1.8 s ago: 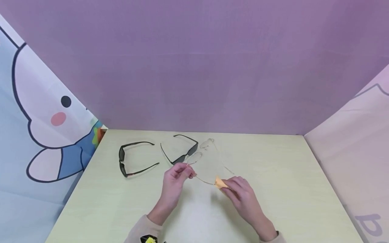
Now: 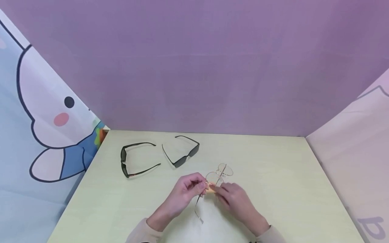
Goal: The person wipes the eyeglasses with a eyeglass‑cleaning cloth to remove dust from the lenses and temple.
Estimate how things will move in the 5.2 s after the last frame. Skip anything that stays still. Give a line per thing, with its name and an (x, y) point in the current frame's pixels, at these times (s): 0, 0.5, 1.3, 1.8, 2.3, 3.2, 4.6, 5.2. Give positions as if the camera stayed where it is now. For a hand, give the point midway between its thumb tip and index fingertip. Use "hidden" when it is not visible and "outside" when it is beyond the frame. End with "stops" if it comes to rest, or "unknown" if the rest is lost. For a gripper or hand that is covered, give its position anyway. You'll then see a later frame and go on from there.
thin gold wire-frame eyeglasses: (219, 175) (219, 174) (218, 175) (219, 170) (218, 169) (216, 165) (218, 169) (220, 170)
orange cleaning cloth: (211, 189) (216, 179) (209, 199) (214, 188) (218, 175) (229, 172) (225, 175) (222, 180)
left hand: (206, 187) (206, 185) (205, 183) (206, 179) (206, 179) (202, 176) (206, 182) (208, 184)
right hand: (214, 190) (218, 185) (212, 197) (216, 189) (220, 180) (228, 173) (229, 167) (227, 172)

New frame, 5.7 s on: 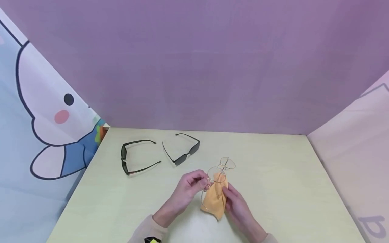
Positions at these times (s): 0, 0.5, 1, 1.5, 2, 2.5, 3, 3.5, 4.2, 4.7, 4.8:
thin gold wire-frame eyeglasses: (221, 169) (226, 161) (239, 155) (246, 156) (247, 164) stops
orange cleaning cloth: (215, 198) (237, 191) (254, 191) (258, 189) (255, 190) (251, 191) (248, 191) (245, 191) (246, 191) (246, 187) (246, 184)
black sunglasses with large lenses: (188, 153) (188, 153) (188, 153) (188, 153) (188, 153) (188, 153) (188, 153) (188, 153) (188, 153) (194, 147) (197, 148)
left hand: (208, 182) (213, 173) (228, 163) (232, 171) (227, 172) (225, 171) (192, 163) (174, 160) (175, 163) (181, 163) (183, 164)
right hand: (221, 182) (243, 180) (263, 181) (268, 180) (264, 181) (260, 181) (257, 181) (254, 180) (254, 181) (254, 177) (254, 175)

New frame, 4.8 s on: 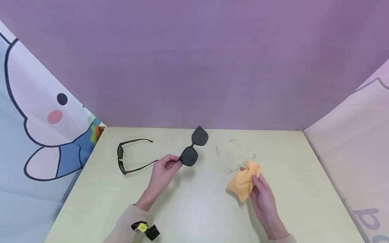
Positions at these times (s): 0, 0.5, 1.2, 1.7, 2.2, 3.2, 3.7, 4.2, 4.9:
orange cleaning cloth: (243, 181) (234, 174) (205, 179) (206, 180) (205, 183) (214, 171) (216, 168) (215, 168) (217, 170)
black sunglasses with large lenses: (193, 146) (205, 157) (216, 168) (217, 168) stops
left hand: (180, 163) (189, 176) (201, 188) stops
right hand: (252, 171) (236, 163) (206, 183) (207, 183) (207, 185) (212, 177) (213, 174) (214, 174) (216, 176)

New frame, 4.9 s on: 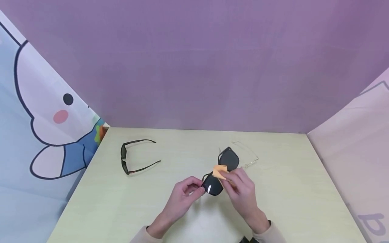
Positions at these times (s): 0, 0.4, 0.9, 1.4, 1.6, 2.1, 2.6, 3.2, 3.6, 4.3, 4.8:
orange cleaning cloth: (220, 171) (219, 172) (218, 175) (211, 183) (222, 172) (220, 172) (213, 183) (237, 157) (229, 162) (233, 156) (234, 157)
right hand: (219, 177) (218, 179) (218, 180) (214, 187) (220, 179) (219, 179) (215, 187) (235, 163) (228, 169) (230, 164) (231, 166)

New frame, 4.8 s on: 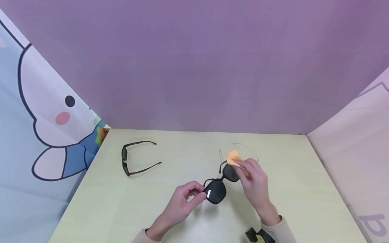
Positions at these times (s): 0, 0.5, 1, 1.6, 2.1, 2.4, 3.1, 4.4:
orange cleaning cloth: (234, 158) (232, 160) (228, 164) (229, 162) (226, 167) (231, 163) (229, 169) (233, 174)
right hand: (231, 167) (230, 167) (227, 171) (228, 170) (226, 174) (228, 170) (228, 175) (230, 179)

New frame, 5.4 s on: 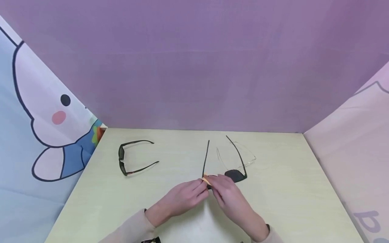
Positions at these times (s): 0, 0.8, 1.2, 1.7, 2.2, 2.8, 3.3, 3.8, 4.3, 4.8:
orange cleaning cloth: (207, 180) (208, 179) (207, 183) (208, 180) (208, 179) (211, 177) (212, 183) (221, 193) (223, 200) (222, 197)
black sunglasses with large lenses: (223, 178) (218, 177) (217, 176) (218, 176) (220, 177) (221, 176) (223, 180) (225, 187) (225, 187) (223, 183)
right hand: (206, 183) (206, 178) (205, 182) (207, 180) (207, 182) (210, 174) (207, 181) (209, 186) stops

